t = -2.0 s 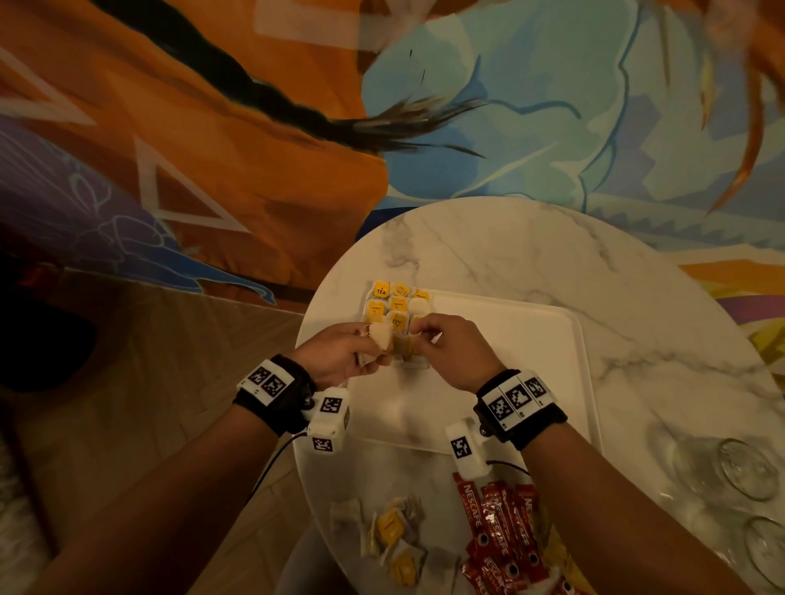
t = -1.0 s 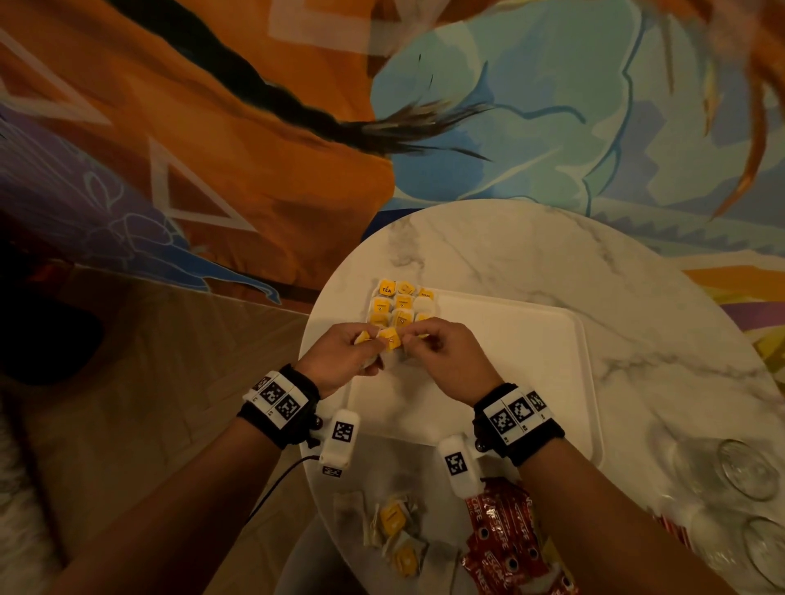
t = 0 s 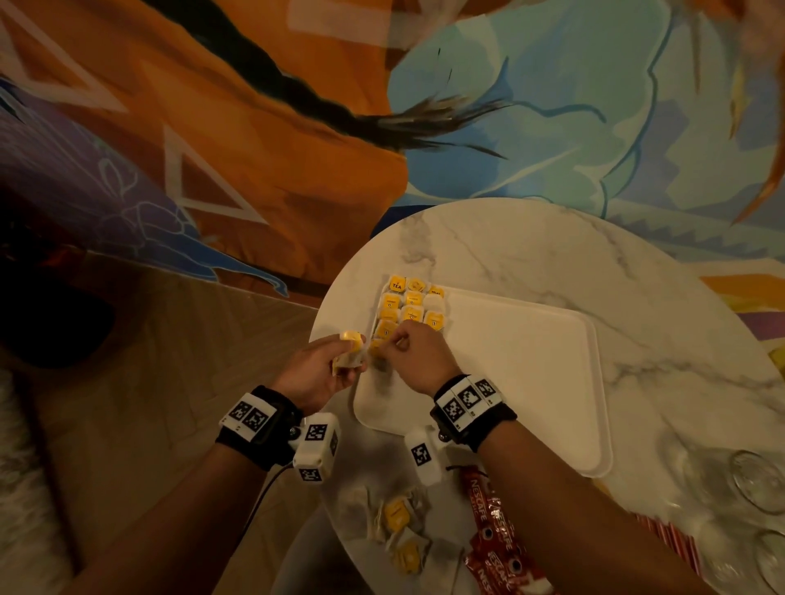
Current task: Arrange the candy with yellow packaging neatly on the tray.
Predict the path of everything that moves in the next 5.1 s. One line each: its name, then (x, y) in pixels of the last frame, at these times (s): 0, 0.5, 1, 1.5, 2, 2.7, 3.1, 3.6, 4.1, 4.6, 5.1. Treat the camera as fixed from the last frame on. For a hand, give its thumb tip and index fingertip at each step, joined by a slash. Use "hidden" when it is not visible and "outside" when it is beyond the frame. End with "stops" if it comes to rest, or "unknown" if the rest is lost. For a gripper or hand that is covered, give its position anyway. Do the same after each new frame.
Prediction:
yellow-label tea bag packet: (351, 342) (368, 346) (399, 353) stops
yellow-label tea bag packet: hidden hidden (366, 343) (400, 345) (425, 360) stops
yellow-label tea bag packet: (442, 563) (442, 563) (442, 563) (442, 563) (442, 563) (442, 563) (442, 563) (442, 565) (451, 505) (449, 439) (419, 398)
yellow-label tea bag packet: hidden hidden hidden hidden hidden hidden hidden hidden (421, 476) (413, 453) (397, 411)
left hand: (353, 341)/(365, 339) (371, 339)/(380, 336) (369, 346)/(378, 345) (399, 354)/(397, 347) (397, 371)/(405, 363) (407, 454)/(411, 428) (415, 569)/(422, 493) (421, 534)/(417, 510) (430, 502)/(433, 483) (418, 447)/(433, 428) (405, 387)/(417, 374)
right hand: (384, 341)/(388, 347) (416, 332)/(417, 337) (408, 359)/(411, 366) (411, 351)/(409, 356) (428, 364)/(438, 365) (425, 413)/(425, 409) (430, 536)/(437, 516) (440, 555)/(455, 545) (459, 497)/(472, 493) (461, 445)/(464, 443) (430, 422)/(411, 395)

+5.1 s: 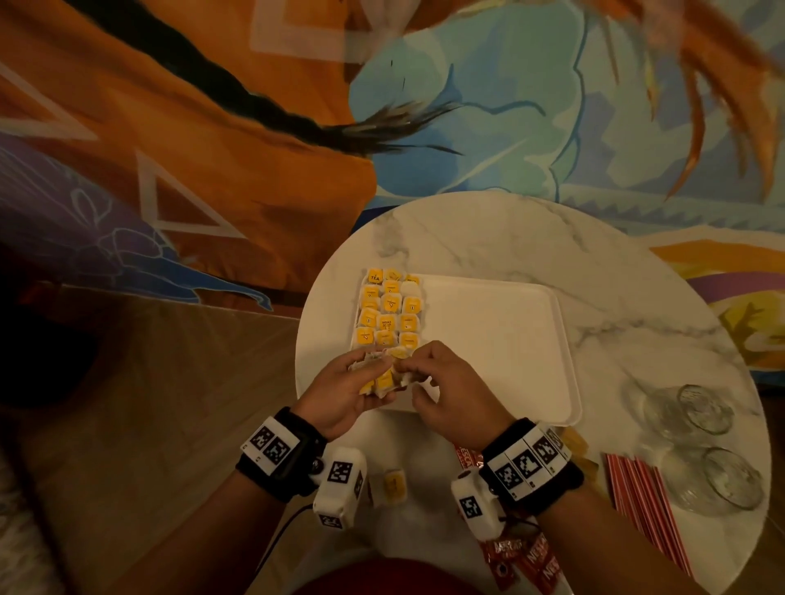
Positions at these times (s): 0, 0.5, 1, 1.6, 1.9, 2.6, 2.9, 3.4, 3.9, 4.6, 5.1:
yellow-label tea bag packet: (402, 369) (384, 361) (379, 369) (367, 356) (362, 349) hidden hidden hidden hidden hidden hidden
yellow-label tea bag packet: (383, 382) (359, 377) (334, 370) (328, 374) (342, 366) (378, 356) (376, 359) (375, 354) (374, 352) (380, 352) (388, 353)
left hand: (388, 358)/(398, 348) (375, 359)/(378, 354) (332, 360)/(335, 351) (329, 358)/(332, 349) (336, 359)/(339, 357) (355, 375)/(364, 352) (358, 368)/(371, 355) (368, 364)/(375, 358) (368, 351)/(379, 350) (378, 354)/(381, 351) (382, 357)/(389, 351)
right hand: (413, 387)/(394, 366) (387, 367)/(385, 359) (379, 370)/(384, 371) (359, 351)/(370, 354) (360, 343)/(361, 348) (386, 347)/(376, 342) (379, 346)/(369, 340) (393, 329)/(386, 333) (398, 341)/(385, 339) (387, 353)/(388, 350) (391, 338)/(391, 350)

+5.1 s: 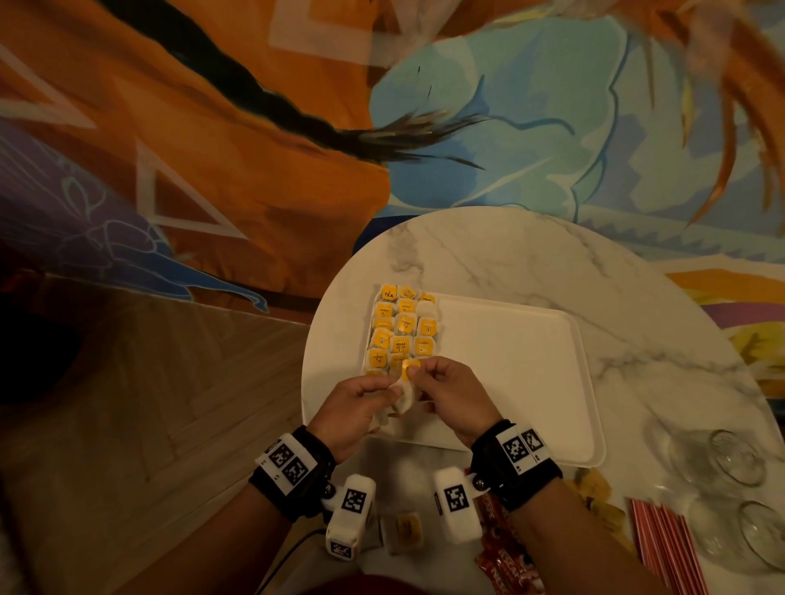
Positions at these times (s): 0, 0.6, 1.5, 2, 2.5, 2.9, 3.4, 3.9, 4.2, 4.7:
yellow-label tea bag packet: hidden hidden (360, 389) (367, 394) (401, 368) (400, 366) (405, 364) (426, 381) (422, 385) hidden
yellow-label tea bag packet: hidden hidden hidden hidden (367, 377) (379, 376) (382, 378) (385, 380) (390, 381) (397, 378)
left hand: (399, 387)/(407, 380) (387, 374)/(390, 363) (361, 385)/(365, 368) (356, 380)/(368, 360) (367, 379)/(372, 357) (401, 382)/(405, 356) (399, 368)/(410, 365) (386, 379)/(386, 367) (387, 378)/(386, 369) (391, 378)/(396, 370)
right hand: (409, 366)/(408, 377) (396, 371)/(398, 379) (395, 379)/(402, 374) (376, 396)/(373, 381) (412, 359)/(416, 364) (413, 357)/(401, 368) (411, 368)/(407, 370) (430, 382)/(439, 386) (423, 382)/(439, 389) (403, 377)/(394, 362)

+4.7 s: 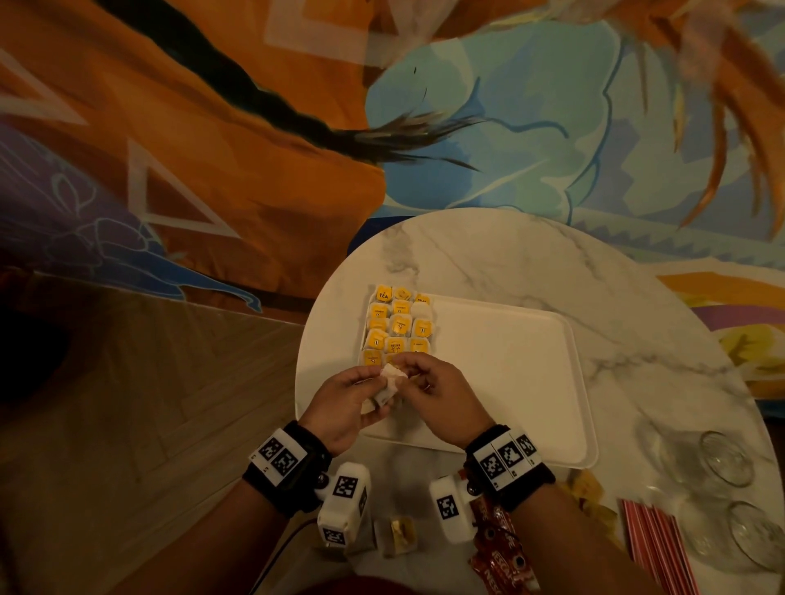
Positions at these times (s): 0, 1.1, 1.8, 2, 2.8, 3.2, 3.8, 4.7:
yellow-label tea bag packet: (391, 379) (386, 380) (364, 414) stops
yellow-label tea bag packet: hidden (347, 394) (343, 384) (355, 389) (397, 371) (394, 395) (386, 408) (389, 410)
yellow-label tea bag packet: (401, 534) (401, 534) (401, 534) (401, 534) (401, 534) (401, 534) (401, 534) (395, 513)
yellow-label tea bag packet: (355, 529) (355, 529) (355, 529) (355, 529) (355, 529) (355, 529) (355, 529) (372, 496)
left hand: (385, 379)/(391, 371) (360, 376)/(367, 364) (350, 393)/(351, 348) (364, 398)/(368, 351) (387, 382)/(389, 379) (360, 398)/(362, 390) (372, 426)/(364, 412) (366, 504)/(360, 497)
right hand: (398, 378)/(389, 364) (388, 385)/(391, 395) (369, 390)/(359, 378) (368, 390)/(354, 377) (396, 372)/(397, 367) (395, 395)/(409, 406) (387, 409)/(402, 411) (401, 512)/(399, 502)

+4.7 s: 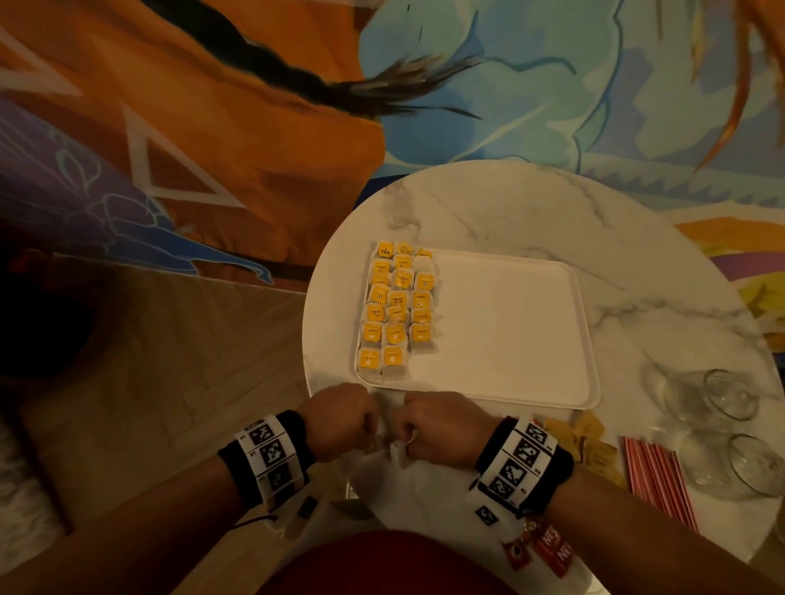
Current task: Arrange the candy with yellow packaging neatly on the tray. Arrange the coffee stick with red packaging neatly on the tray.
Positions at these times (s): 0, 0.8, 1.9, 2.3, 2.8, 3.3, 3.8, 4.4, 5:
yellow-label tea bag packet: (400, 449) (427, 348) hidden hidden hidden hidden hidden hidden hidden
yellow-label tea bag packet: (378, 436) (384, 435) (401, 341) (404, 321) (411, 318) (418, 355) stops
bunch of red Nescafe sticks: (481, 440) (481, 440) (481, 440) (481, 440) (481, 440) (481, 440) (481, 440) (481, 440) (596, 452)
left hand: (373, 443)/(368, 438) (378, 433)/(379, 430) (393, 350)/(386, 347) (403, 325)/(411, 323) (403, 321)/(408, 321) (399, 360)/(404, 351) (399, 363)/(406, 351) (414, 372)/(419, 359) (493, 447)/(513, 414)
right hand: (406, 450)/(405, 441) (421, 355)/(416, 339) (408, 349)/(411, 347) (412, 330)/(406, 319) (417, 326)/(412, 321) (419, 355)/(430, 354) (418, 350)/(428, 344) (433, 333)/(439, 333) (536, 429)/(544, 438)

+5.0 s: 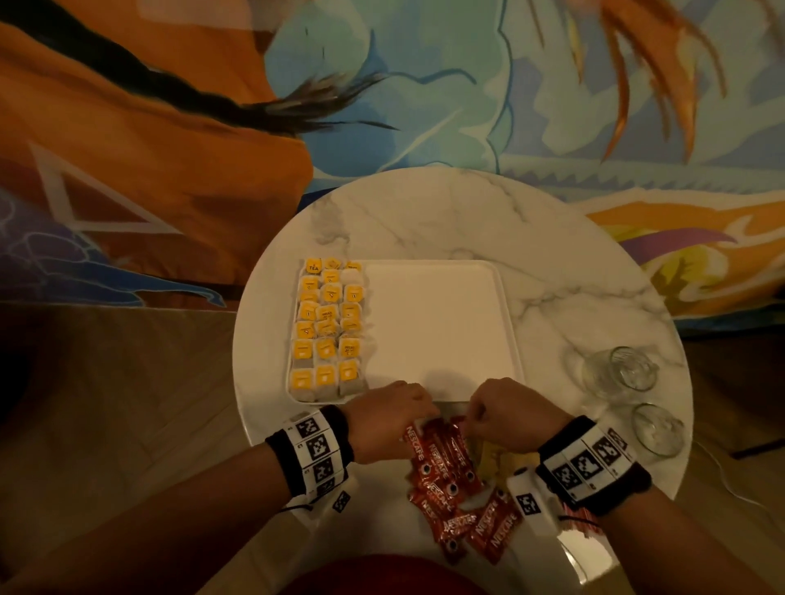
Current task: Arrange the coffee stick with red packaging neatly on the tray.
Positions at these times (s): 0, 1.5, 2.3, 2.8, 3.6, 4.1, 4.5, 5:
bunch of red Nescafe sticks: (439, 454) (468, 441) (455, 412) (404, 363) (367, 296) (340, 263) (321, 242) (319, 246)
red Nescafe coffee stick: hidden hidden hidden (413, 379) (408, 324) (389, 308) (403, 285) (386, 270)
left hand: (422, 450)/(441, 414) (412, 441)/(416, 433) (429, 424)/(419, 410) (402, 371)/(402, 371) (385, 324)/(380, 333) (366, 305)/(360, 305) (344, 291)/(346, 291) (336, 296)/(333, 297)
right hand: (461, 426)/(470, 433) (462, 434)/(456, 446) (424, 396)/(416, 386) (419, 377)/(413, 354) (406, 328)/(406, 326) (413, 308)/(405, 309) (430, 283)/(425, 283) (405, 265)/(407, 273)

